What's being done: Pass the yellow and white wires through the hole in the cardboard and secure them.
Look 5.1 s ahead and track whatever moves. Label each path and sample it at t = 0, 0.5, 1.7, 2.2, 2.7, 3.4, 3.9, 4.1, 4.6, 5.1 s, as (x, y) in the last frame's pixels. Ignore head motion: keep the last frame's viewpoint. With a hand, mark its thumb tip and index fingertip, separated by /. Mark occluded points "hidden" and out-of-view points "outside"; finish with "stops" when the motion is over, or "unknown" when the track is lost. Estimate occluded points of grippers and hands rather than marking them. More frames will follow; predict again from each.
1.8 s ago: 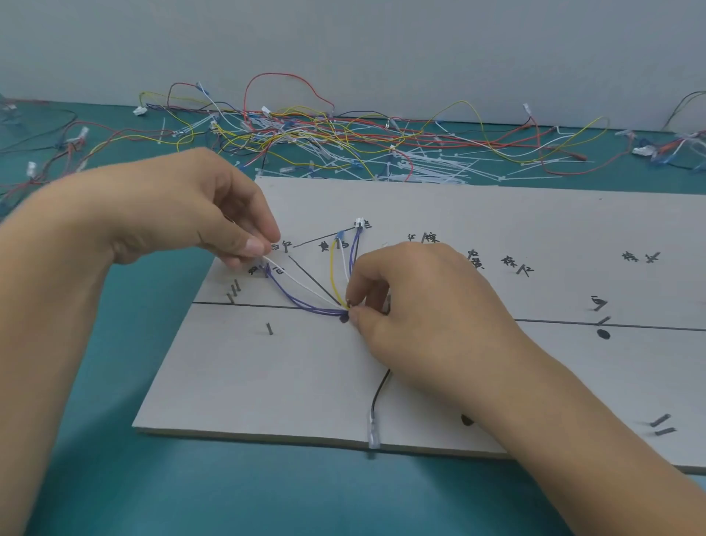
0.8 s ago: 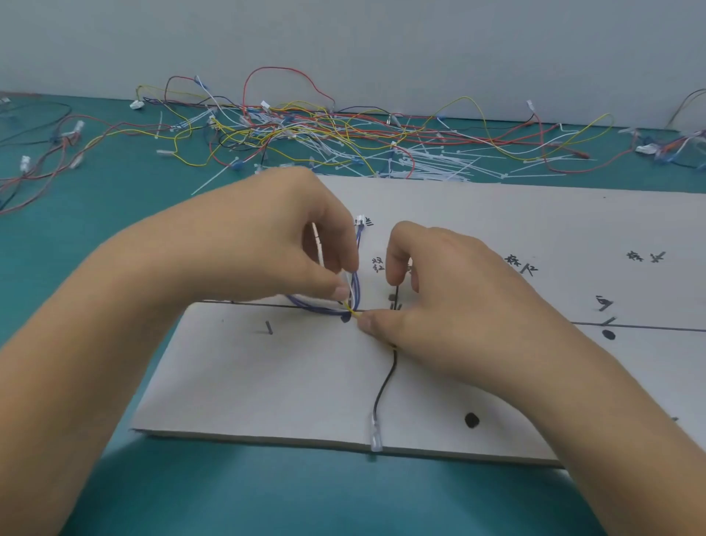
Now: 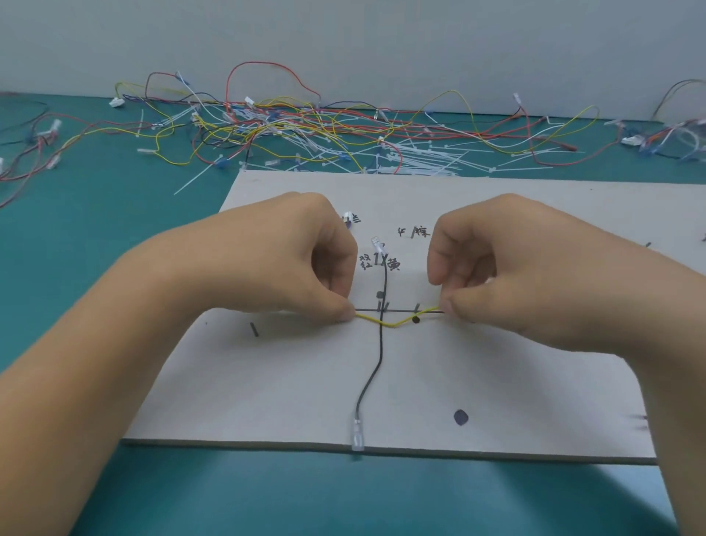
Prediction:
yellow and white wires: (359, 316) (368, 316) (372, 313) (372, 320) (374, 315) (377, 312) (378, 312) (377, 315) (376, 316) (353, 312)
left hand: (355, 309)/(340, 299) (372, 315)/(383, 249) (374, 311)/(373, 262) (371, 316)/(361, 269) (374, 313)/(359, 299) (374, 310)/(363, 303) (374, 310)/(362, 302) (375, 313)/(365, 302) (377, 322)/(370, 305) (345, 278)/(347, 259)
right hand: (453, 292)/(428, 272) (427, 272)/(429, 244) (385, 240)/(386, 228) (404, 251)/(365, 240) (390, 263)/(365, 227) (384, 236)/(386, 225) (392, 243)/(388, 239) (392, 251)/(379, 249) (412, 250)/(369, 233) (419, 243)/(383, 225)

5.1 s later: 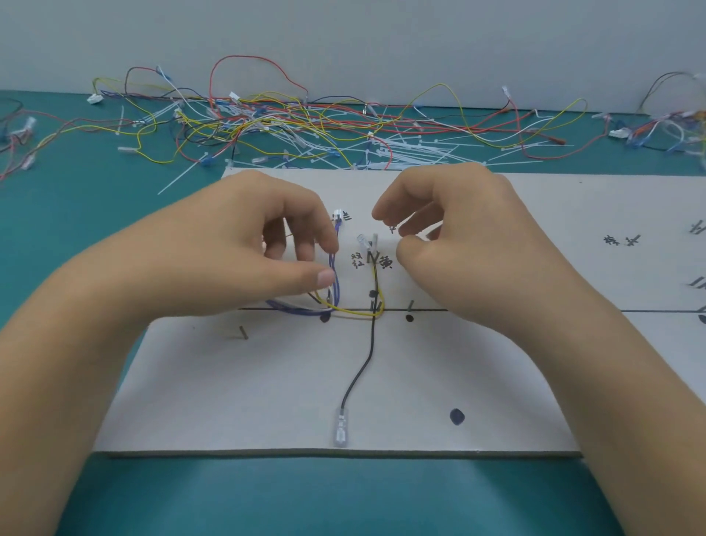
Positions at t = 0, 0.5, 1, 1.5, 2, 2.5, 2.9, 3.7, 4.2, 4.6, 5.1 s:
left hand: (336, 278)/(338, 258) (337, 299)/(341, 292) (325, 297)/(334, 276) (308, 265)/(309, 261) (310, 250)/(307, 252) (290, 194)/(282, 201) (275, 202)/(267, 209) (286, 224)/(282, 232) (273, 202)/(271, 212) (262, 197)/(259, 205) (264, 198)/(261, 206)
right hand: (411, 241)/(374, 223) (381, 292)/(365, 273) (389, 293)/(364, 276) (410, 260)/(378, 263) (383, 277)/(363, 285) (395, 243)/(380, 250) (400, 250)/(370, 258) (388, 254)/(362, 255) (433, 244)/(385, 233) (458, 243)/(400, 174) (456, 225)/(455, 234)

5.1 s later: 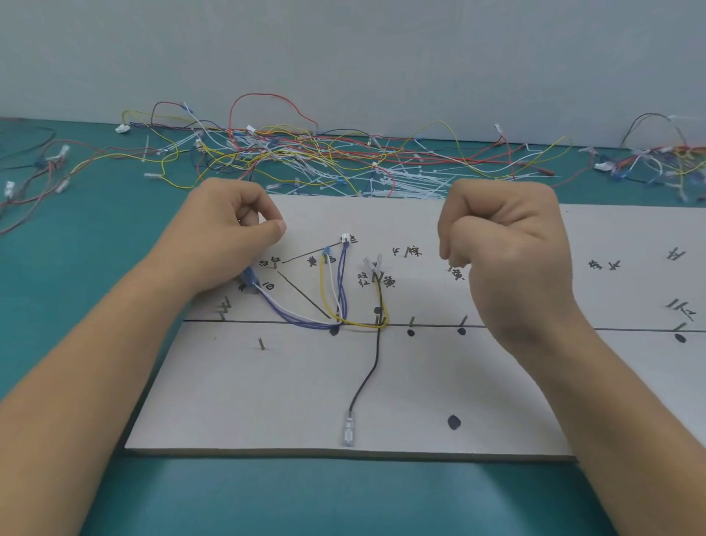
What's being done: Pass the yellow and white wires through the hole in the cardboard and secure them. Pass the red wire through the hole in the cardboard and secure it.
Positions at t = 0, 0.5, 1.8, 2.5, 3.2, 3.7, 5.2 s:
thin red wire: hidden hidden (390, 137) (442, 123) (409, 208) stops
left hand: (280, 222)/(277, 229) (281, 224)/(278, 230) (285, 229)/(284, 236) (297, 210)/(304, 202) (345, 178)/(336, 180) (297, 159)/(291, 155) (367, 170)/(386, 166)
right hand: (452, 250)/(451, 257) (428, 239)/(395, 252) (403, 143)/(398, 145) (479, 118)/(494, 120) (472, 118)/(475, 139) (420, 166)/(410, 165) (421, 163)/(428, 159)

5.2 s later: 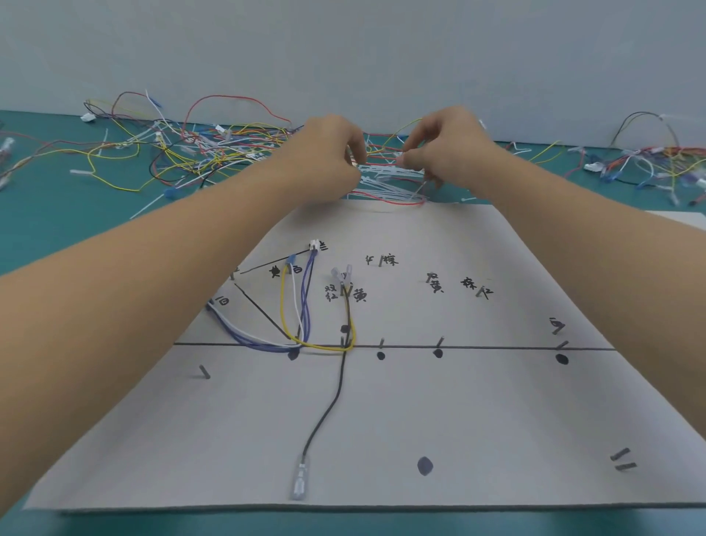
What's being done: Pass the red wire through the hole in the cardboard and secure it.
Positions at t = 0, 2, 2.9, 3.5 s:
long red wire with blue connector: (392, 154) (558, 92) (440, 509) (408, 531)
left hand: (342, 169)/(364, 165) (365, 189)/(363, 196) (177, 263)/(187, 258) (228, 251)/(230, 269)

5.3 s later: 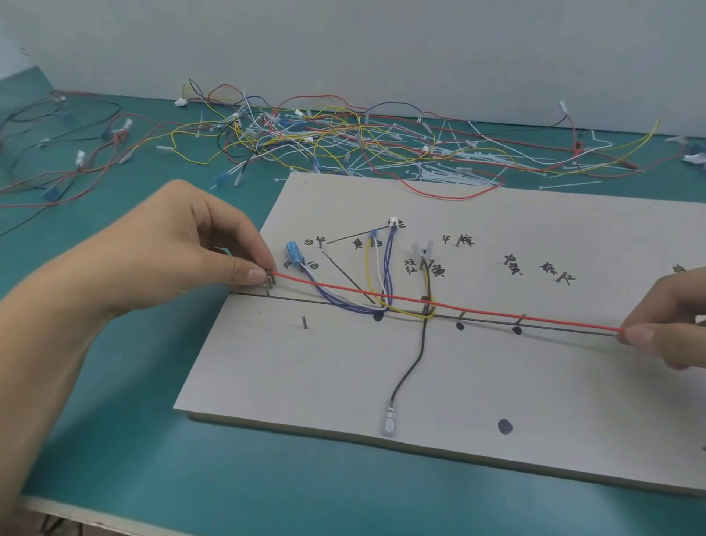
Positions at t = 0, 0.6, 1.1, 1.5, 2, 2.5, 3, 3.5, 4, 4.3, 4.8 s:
long red wire with blue connector: (541, 322) (543, 340) (544, 325) (545, 325) (541, 328) (545, 328) (543, 329) (511, 324) (374, 308) (385, 303) (479, 324)
left hand: (264, 275)/(272, 255) (269, 284)/(284, 255) (270, 285)/(285, 264) (257, 297)/(282, 258) (490, 309)/(491, 298) (481, 324)/(473, 318) (468, 316)/(466, 313) (433, 314)/(432, 315) (296, 302)/(278, 291) (393, 285)/(400, 262) (472, 321)/(474, 322)

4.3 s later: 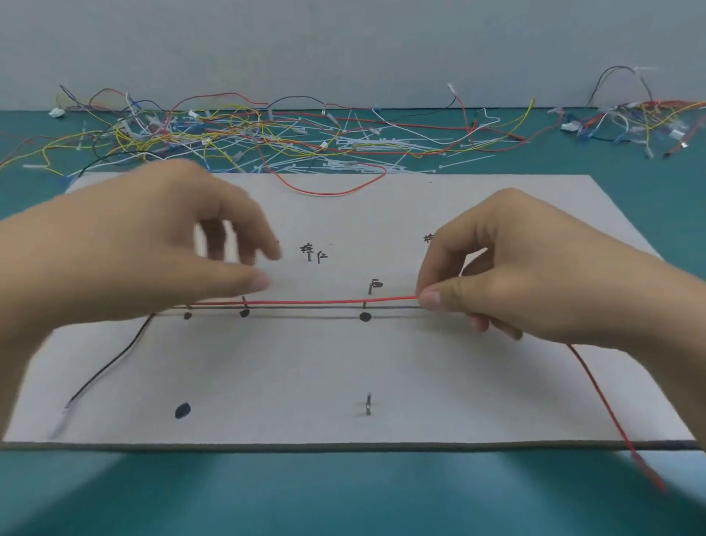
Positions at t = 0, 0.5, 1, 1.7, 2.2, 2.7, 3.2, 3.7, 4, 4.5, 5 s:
long red wire with blue connector: (270, 303) (374, 308) (379, 309) stops
left hand: (268, 284)/(280, 259) (368, 306)/(368, 307) (366, 305)/(370, 310) (367, 306)/(370, 312) (370, 305)/(373, 311) (369, 307)/(376, 307) (360, 309)/(418, 325) (362, 304)/(422, 325) (377, 306)/(394, 300) (371, 308)/(371, 310) (374, 308)/(369, 311)
right hand: (422, 292)/(430, 298) (480, 292)/(481, 281) (488, 304)/(514, 277) (490, 258)/(526, 239) (547, 219)/(549, 205) (570, 214)/(564, 202) (592, 222)/(581, 211) (578, 233)/(559, 236) (542, 253)/(532, 246) (522, 219)/(534, 199) (524, 216)/(531, 201)

